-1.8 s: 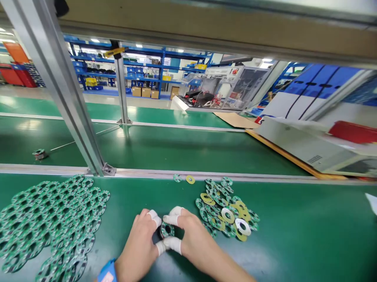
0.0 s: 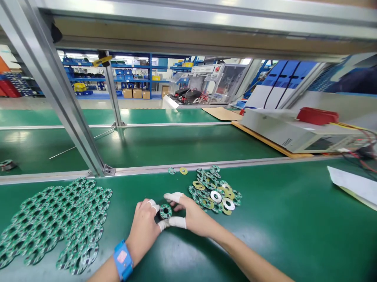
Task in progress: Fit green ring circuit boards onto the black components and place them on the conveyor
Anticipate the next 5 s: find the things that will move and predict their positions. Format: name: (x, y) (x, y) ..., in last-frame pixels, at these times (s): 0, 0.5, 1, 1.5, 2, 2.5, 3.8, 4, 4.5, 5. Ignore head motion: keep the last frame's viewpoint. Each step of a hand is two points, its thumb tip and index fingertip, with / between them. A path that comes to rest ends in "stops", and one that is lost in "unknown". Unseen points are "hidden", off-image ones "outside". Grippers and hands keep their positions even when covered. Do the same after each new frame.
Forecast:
green ring circuit board: (166, 211) (158, 211) (162, 211) (163, 213) (157, 219) (158, 218) (115, 159) stops
black round component: (163, 215) (157, 215) (164, 216) (161, 219) (157, 222) (158, 220) (117, 163) stops
black round component: hidden hidden hidden hidden hidden hidden hidden (166, 226) (166, 234) (162, 226)
left hand: (167, 218)/(161, 216) (166, 218)/(161, 216) (161, 220)/(168, 225) (162, 224)/(171, 221) (173, 221)/(170, 210) (175, 218)/(167, 217) (140, 204)/(151, 186) (156, 242)/(165, 204) (169, 246)/(170, 223) (165, 238)/(161, 226)
right hand: (167, 222)/(162, 199) (167, 219)/(161, 208) (171, 221)/(163, 208) (175, 211)/(167, 202) (172, 208)/(172, 214) (174, 210)/(172, 215) unknown

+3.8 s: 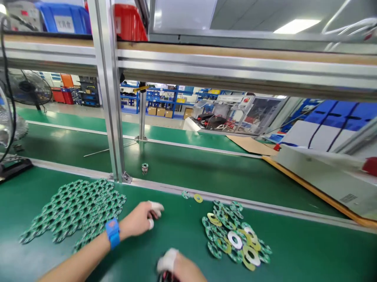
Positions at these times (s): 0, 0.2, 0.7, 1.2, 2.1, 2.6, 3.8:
black round component: hidden (171, 252) (170, 261) (167, 251) (168, 260) (168, 251) (166, 255)
green ring circuit board: hidden hidden hidden hidden (175, 232) (183, 235) (170, 250)
left hand: (148, 219)/(161, 203) (158, 266)/(173, 227) (171, 276)/(175, 250) (168, 266)/(166, 250) (171, 238)/(171, 253) (180, 267)/(170, 247) (177, 266)/(162, 251)

